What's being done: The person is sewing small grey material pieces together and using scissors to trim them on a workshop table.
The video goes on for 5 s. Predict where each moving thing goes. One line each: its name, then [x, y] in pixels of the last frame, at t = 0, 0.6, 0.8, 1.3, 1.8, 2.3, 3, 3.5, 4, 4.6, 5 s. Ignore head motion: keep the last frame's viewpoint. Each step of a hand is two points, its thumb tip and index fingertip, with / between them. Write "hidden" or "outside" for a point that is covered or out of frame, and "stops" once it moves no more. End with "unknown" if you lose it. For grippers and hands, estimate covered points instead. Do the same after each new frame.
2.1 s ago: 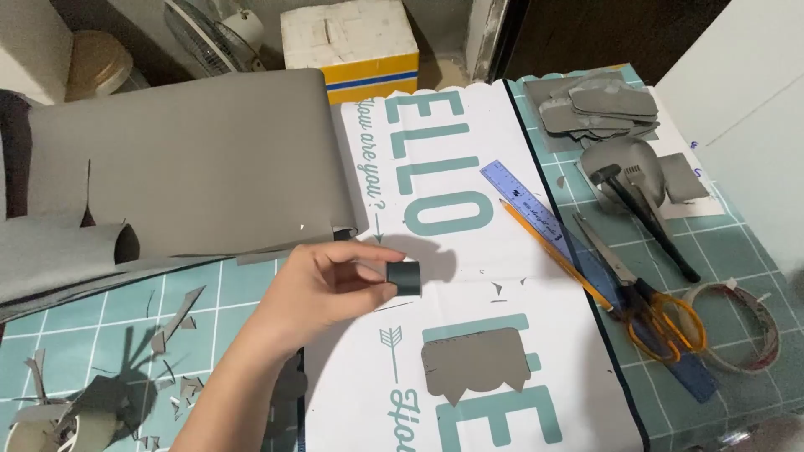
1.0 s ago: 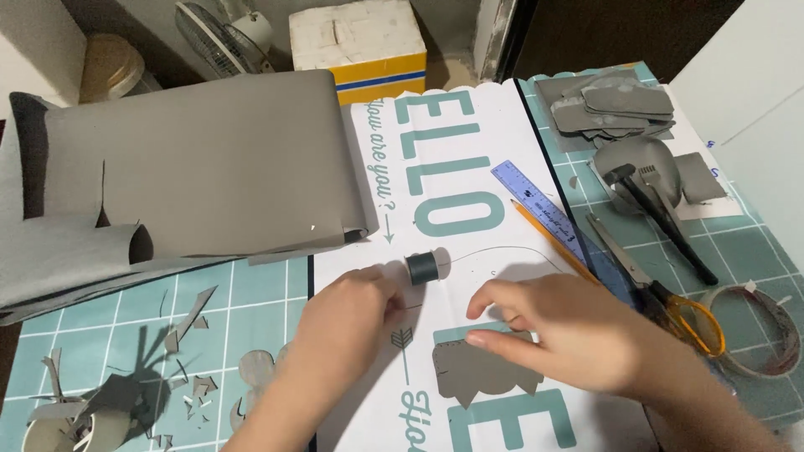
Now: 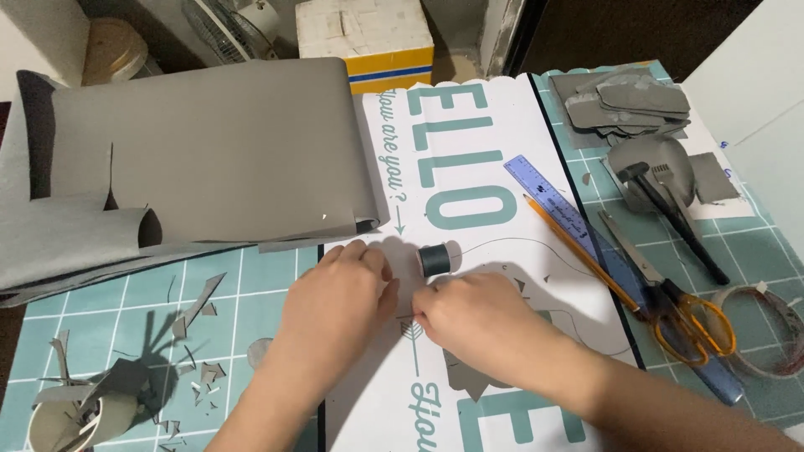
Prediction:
sewing needle: hidden hidden [492, 315] [464, 281] [471, 299] [474, 300] [476, 304] stops
length of dark thread: [518, 239] [518, 239] [518, 239] [511, 233] [504, 227] stops
left hand: [386, 282]/[372, 284] [423, 264]/[442, 261] [474, 290]/[481, 271] [458, 272]/[458, 271] [469, 287]/[468, 277] [472, 291]/[474, 283] [477, 294]/[478, 291] [479, 297]/[479, 293] stops
right hand: [441, 314]/[445, 320] [478, 327]/[484, 330] [492, 313]/[496, 317] [516, 276]/[473, 258] [504, 277]/[508, 276] [496, 280]/[498, 277] [489, 288]/[512, 293] [491, 289]/[507, 294] [494, 291]/[505, 294] [494, 289]/[508, 294] [498, 290]/[512, 295]

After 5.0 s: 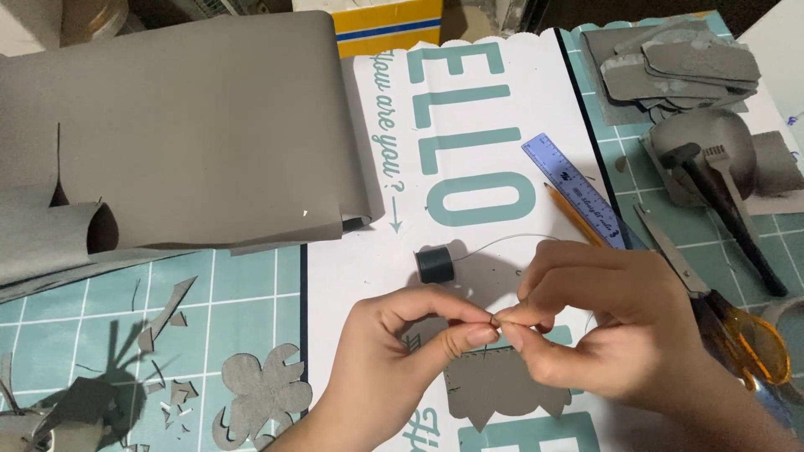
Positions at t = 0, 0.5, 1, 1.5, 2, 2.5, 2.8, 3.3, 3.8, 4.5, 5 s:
sewing needle: [486, 340] [486, 341] [488, 340] [490, 345] [489, 347] [489, 348] [487, 352] [484, 359] hidden hidden hidden
length of dark thread: [515, 236] [515, 235] [519, 232] [518, 232] [517, 232] [516, 232] [517, 233] [535, 256] [549, 270] [527, 270] [558, 310]
left hand: [490, 330]/[488, 326] [491, 332]/[489, 325] [490, 331]/[490, 322] [495, 333]/[494, 327] [497, 334]/[494, 330] [498, 336]/[498, 333] [490, 334]/[488, 331] [481, 338]/[482, 333] [435, 342]/[456, 344] [313, 211]/[336, 229] [409, 316]/[395, 334]
right hand: [508, 322]/[527, 331] [504, 318]/[536, 330] [516, 307]/[534, 335] [514, 317]/[528, 337] [516, 318]/[525, 337] [511, 318]/[523, 333] [495, 323]/[489, 323] [487, 324]/[487, 336] [480, 354]/[499, 363] [668, 334]/[665, 340] [705, 382]/[692, 380]

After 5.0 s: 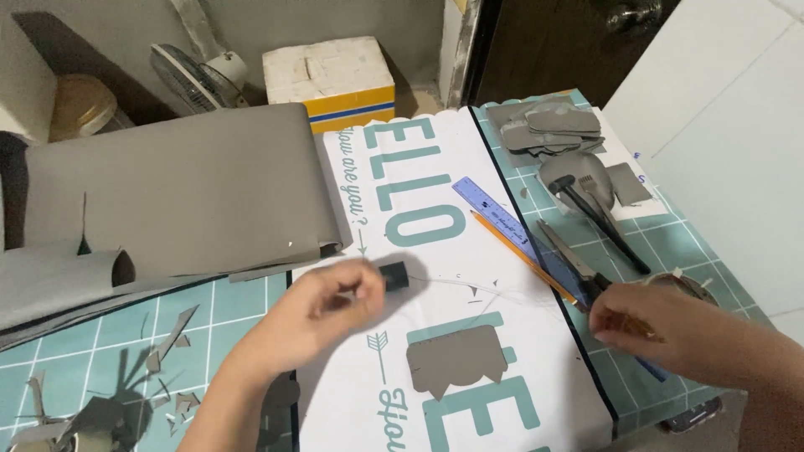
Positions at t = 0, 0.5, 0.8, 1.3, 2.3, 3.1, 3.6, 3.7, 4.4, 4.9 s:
spool of dark green thread: [393, 276] [394, 274] [391, 275] [381, 258] [378, 247] [409, 266] [387, 244] [398, 250] [492, 308] [608, 170]
orange-handled scissors: [593, 284] [597, 285] [604, 286] [607, 281] [477, 362] [458, 333] [448, 332] [453, 329] [443, 322] [443, 322]
length of dark thread: [484, 289] [504, 302] [504, 302] [503, 301] [522, 289] [525, 290] [508, 295] stops
left hand: [377, 296]/[368, 312] [398, 285]/[392, 249] [397, 293]/[397, 259] [371, 261]/[391, 250] [378, 265]/[380, 232] [402, 282]/[408, 253] [388, 265]/[388, 235] [403, 276]/[397, 242] [491, 346]/[486, 294] [381, 269]/[394, 250]
right hand: [599, 336]/[594, 340] [608, 317]/[636, 303] [609, 314]/[655, 295] [620, 313]/[649, 293] [483, 376]/[466, 403] [466, 356]/[459, 369] [457, 360]/[469, 348] [458, 359]/[465, 339] [481, 315]/[477, 296] [581, 174]/[603, 160]

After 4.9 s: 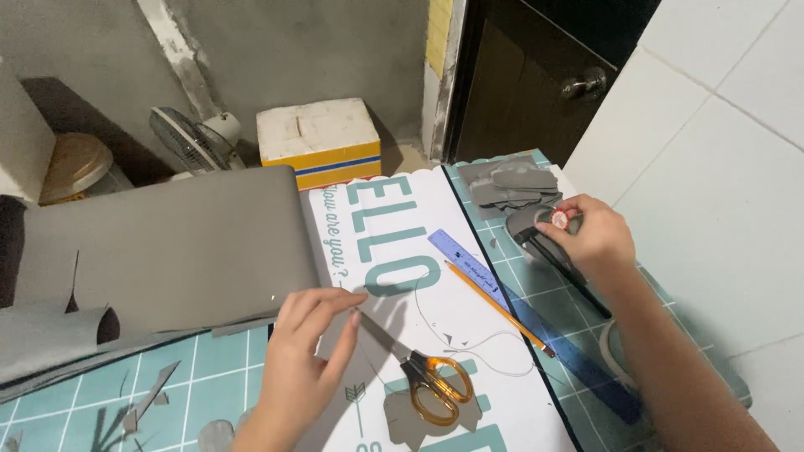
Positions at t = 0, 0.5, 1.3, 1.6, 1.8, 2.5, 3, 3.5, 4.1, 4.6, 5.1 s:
spool of dark green thread: [564, 221] [549, 230] stops
orange-handled scissors: [416, 367] [416, 367] [416, 367] [416, 367] [416, 365] [597, 325] [538, 308] stops
length of dark thread: [477, 343] [477, 343] [459, 341] [467, 350] [467, 350] [467, 345] [461, 344] [457, 361] [443, 382] stops
left hand: [354, 318]/[366, 300] [337, 321]/[340, 330] [379, 328]/[381, 327] [383, 327]/[388, 316] [383, 329]/[381, 310] [382, 328]/[377, 325] [381, 327]/[382, 323] [385, 328]/[386, 324] [397, 337]/[397, 336] [400, 336]/[399, 338] [403, 340]/[408, 339]
right hand: [542, 225]/[561, 212] [484, 289]/[487, 284] [439, 269]/[439, 273] [417, 340]/[443, 327] [431, 400]/[459, 375] [623, 351]/[640, 350] [461, 268]/[465, 254] [427, 310]/[429, 302] [411, 317]/[403, 314] [400, 327]/[401, 327] [408, 320]/[411, 327]

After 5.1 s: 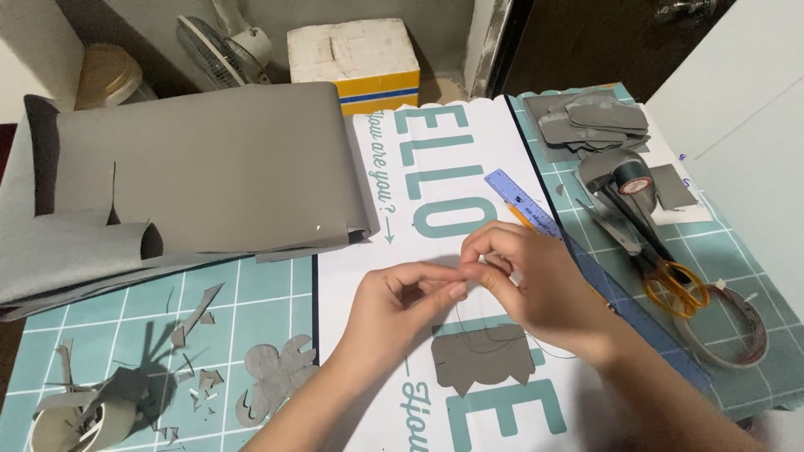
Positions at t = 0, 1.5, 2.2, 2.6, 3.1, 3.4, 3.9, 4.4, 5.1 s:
grey scalloped leather piece: [482, 357] [425, 350] [434, 369] stops
length of dark thread: [494, 339] [482, 284] [469, 324] [470, 325] [479, 317] stops
left hand: [464, 288]/[468, 287] [435, 307]/[449, 274] [483, 323]/[487, 325] [486, 326]/[488, 332] [485, 326]/[489, 323] stops
right hand: [468, 266]/[470, 275] [656, 267]/[644, 295] [522, 297]/[519, 285] [508, 310]/[510, 310] [514, 281]/[525, 296] [501, 315]/[506, 323] [502, 319]/[508, 322] [504, 322]/[506, 321] [500, 311]/[502, 310]

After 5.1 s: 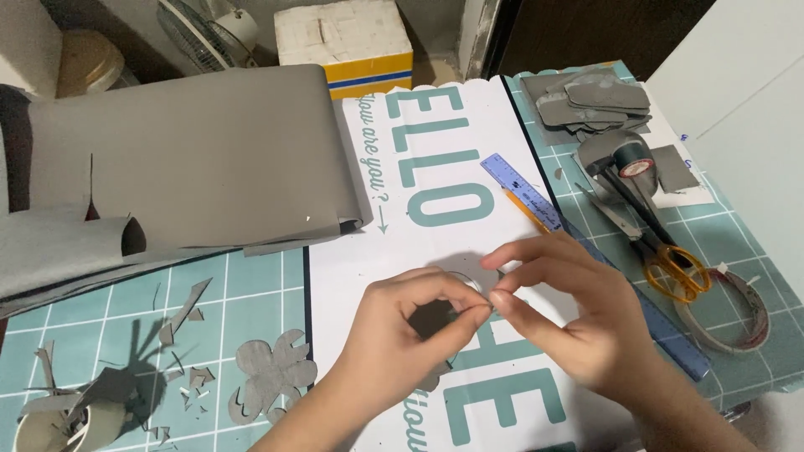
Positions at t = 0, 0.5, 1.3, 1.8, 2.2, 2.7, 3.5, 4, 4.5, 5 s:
left hand: [485, 312]/[487, 312] [476, 313]/[479, 307] [465, 292]/[462, 290] [473, 300]/[471, 299] [469, 294]/[468, 297] [472, 294]/[467, 297] [468, 292]/[469, 283] [459, 287]/[462, 285] [466, 289]/[469, 289] [467, 294]/[472, 293]
right hand: [499, 299]/[501, 298] [494, 291]/[485, 300] [481, 299]/[476, 293] [493, 296]/[482, 295] [500, 295]/[496, 288] [483, 298]/[497, 284] [487, 288]/[482, 289] [490, 284]/[483, 276] [486, 285]/[481, 286] [488, 291]/[497, 289]

